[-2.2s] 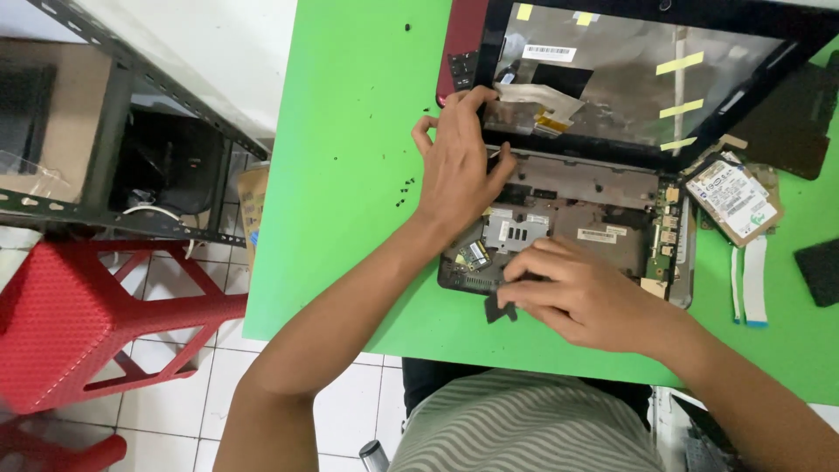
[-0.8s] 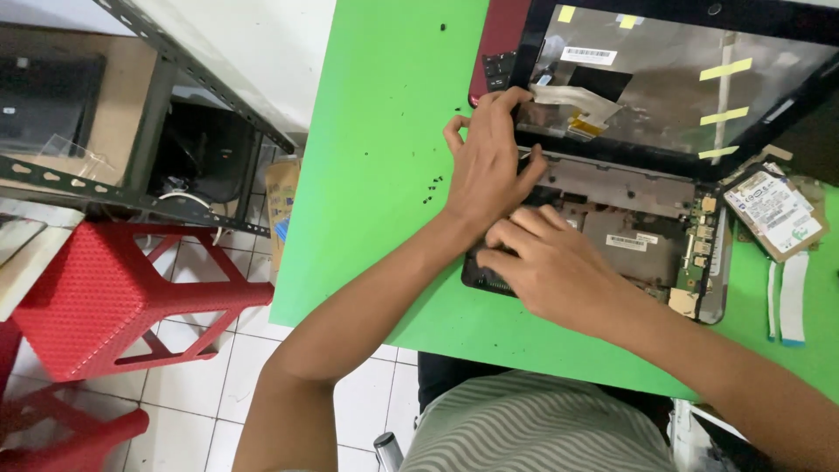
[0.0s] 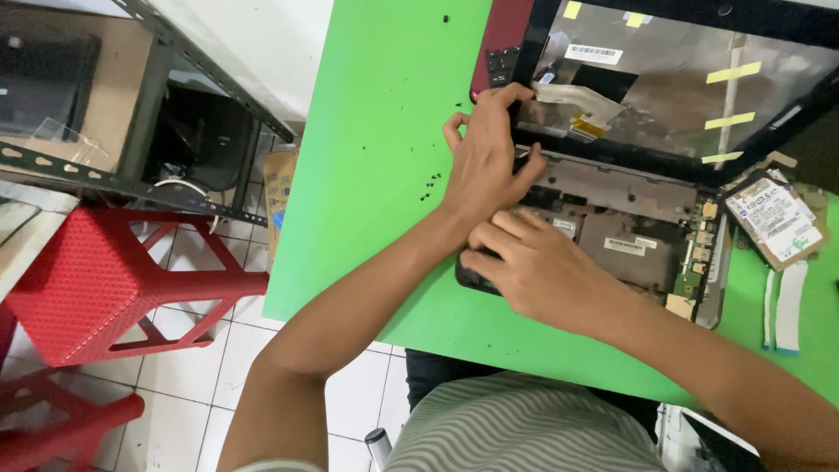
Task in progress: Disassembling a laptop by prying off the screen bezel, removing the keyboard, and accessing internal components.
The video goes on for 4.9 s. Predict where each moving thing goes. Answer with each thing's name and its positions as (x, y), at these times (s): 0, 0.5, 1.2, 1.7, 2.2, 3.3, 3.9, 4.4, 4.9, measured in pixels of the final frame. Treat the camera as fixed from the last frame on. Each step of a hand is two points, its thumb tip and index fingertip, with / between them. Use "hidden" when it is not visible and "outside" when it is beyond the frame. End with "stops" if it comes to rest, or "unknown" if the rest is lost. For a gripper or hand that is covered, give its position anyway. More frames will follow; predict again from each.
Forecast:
small black brush: (477, 260) (572, 239) (633, 289) (579, 309) (555, 322) (548, 278) (506, 320) (561, 262) (585, 272)
left hand: (534, 144)/(528, 98) (532, 143)/(529, 98) (534, 142)/(527, 97) (529, 141)/(527, 99) (532, 140)/(529, 99) (538, 142)/(531, 96) (535, 142)/(530, 96) (533, 142)/(530, 97) (531, 142)/(519, 131)
right hand: (485, 257)/(470, 256) (589, 253)/(565, 238) (617, 290)/(613, 285) (579, 311)/(568, 301) (554, 323)/(541, 313) (555, 280)/(546, 273) (524, 318)/(509, 323) (579, 276)/(557, 262) (594, 269)/(569, 277)

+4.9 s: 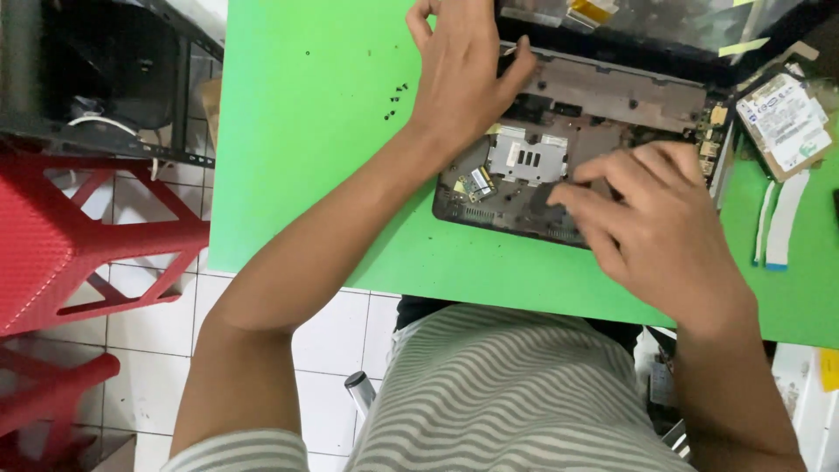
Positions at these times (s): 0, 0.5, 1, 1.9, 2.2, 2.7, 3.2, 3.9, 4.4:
small black brush: (577, 194) (565, 224) (577, 216) (561, 222) (555, 219) (599, 197) (570, 243) (637, 186) (604, 166)
left hand: (515, 34)/(500, 19) (518, 33)/outside (521, 35)/outside (524, 37)/outside (522, 35)/outside (569, 83)/(581, 33) (574, 145)/(584, 131) (579, 145)/(594, 121) (566, 107)/(590, 86)
right hand: (587, 190)/(559, 201) (581, 229)/(561, 222) (583, 222)/(563, 207) (578, 235)/(553, 227) (570, 241)/(551, 228) (609, 218)/(595, 197) (579, 251)/(562, 246) (627, 194)/(613, 176) (611, 172)/(597, 168)

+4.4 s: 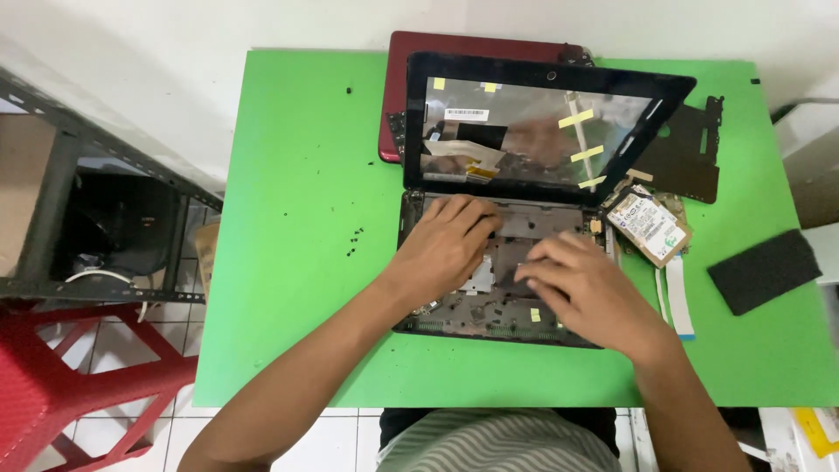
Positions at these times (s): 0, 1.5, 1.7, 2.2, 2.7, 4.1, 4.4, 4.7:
small black brush: (524, 278) (570, 320) (598, 307) (594, 312) (567, 278) (502, 284) (507, 288) (505, 291)
right hand: (530, 283)/(520, 280) (579, 333)/(566, 321) (606, 313)/(599, 311) (608, 321)/(601, 309) (574, 283)/(568, 279) (531, 296)/(503, 297) (514, 297)/(509, 289) (500, 300)/(506, 299)

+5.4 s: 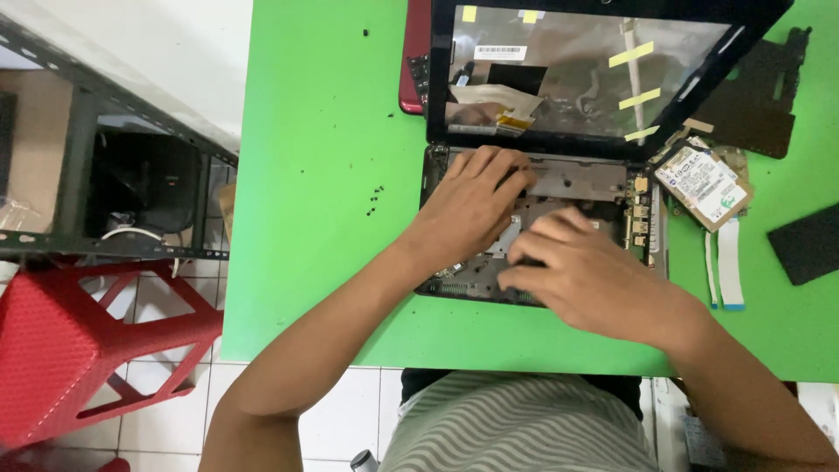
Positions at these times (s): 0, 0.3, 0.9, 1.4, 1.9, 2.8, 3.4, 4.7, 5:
small black brush: (515, 275) (515, 269) (513, 289) (509, 279) (512, 279) (539, 308) (576, 273) (551, 294) (537, 297)
right hand: (522, 285)/(507, 284) (533, 275)/(513, 277) (530, 294)/(506, 293) (529, 290)/(502, 285) (524, 287)/(504, 287) (546, 305)/(532, 311) (575, 283)/(558, 273) (554, 296)/(538, 291) (536, 298)/(533, 294)

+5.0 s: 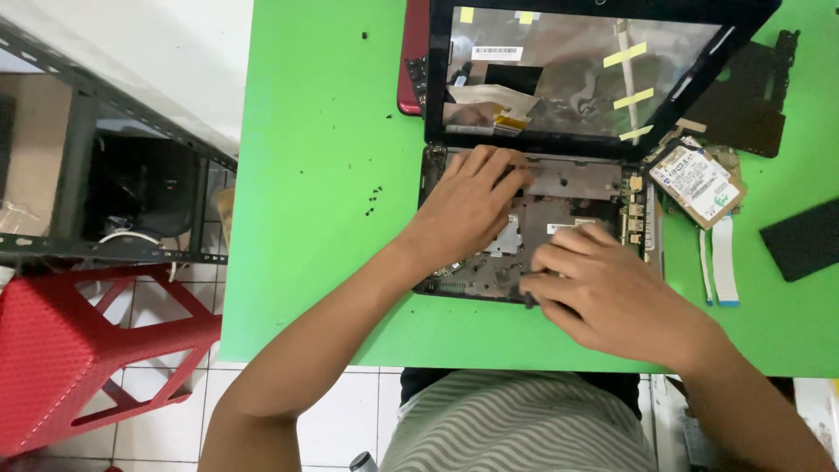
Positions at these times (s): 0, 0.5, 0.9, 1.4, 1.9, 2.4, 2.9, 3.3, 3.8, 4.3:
small black brush: (535, 295) (527, 289) (478, 291) (512, 288) (535, 301) (558, 352) (520, 341) (436, 374) (437, 350) (405, 392)
left hand: (505, 205)/(526, 179) (508, 206)/(525, 182) (502, 198)/(525, 179) (507, 195)/(525, 181) (509, 208)/(524, 179) (505, 201)/(527, 175) (511, 202)/(523, 190) (511, 204)/(523, 189) (511, 205)/(515, 193) (512, 202)/(532, 186)
right hand: (534, 296)/(530, 292) (527, 295)/(527, 291) (493, 295)/(482, 289) (514, 293)/(511, 288) (547, 306)/(535, 298) (545, 337)/(547, 331) (503, 333)/(510, 330) (426, 360)/(423, 352) (424, 331)/(423, 338) (396, 399)/(394, 398)

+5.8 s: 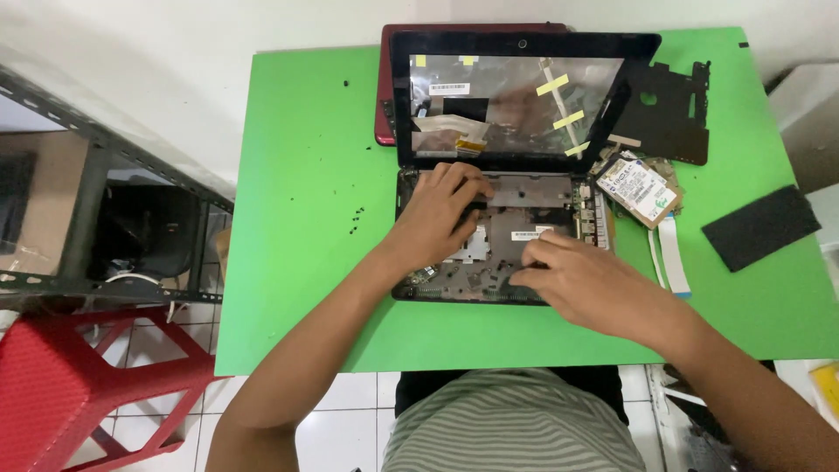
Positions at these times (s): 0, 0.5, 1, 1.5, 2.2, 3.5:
small black brush: (522, 279) (530, 252) (519, 227) hidden hidden hidden
left hand: (477, 213)/(487, 199) (478, 214)/(487, 198) (464, 198)/(481, 174) (440, 178)/(449, 163) (434, 174)/(440, 163) (402, 129)/(387, 117)
right hand: (537, 282)/(527, 285) (547, 257)/(538, 260) (519, 227)/(521, 233) (517, 218)/(515, 217) (475, 213)/(478, 209) (439, 220)/(449, 227)

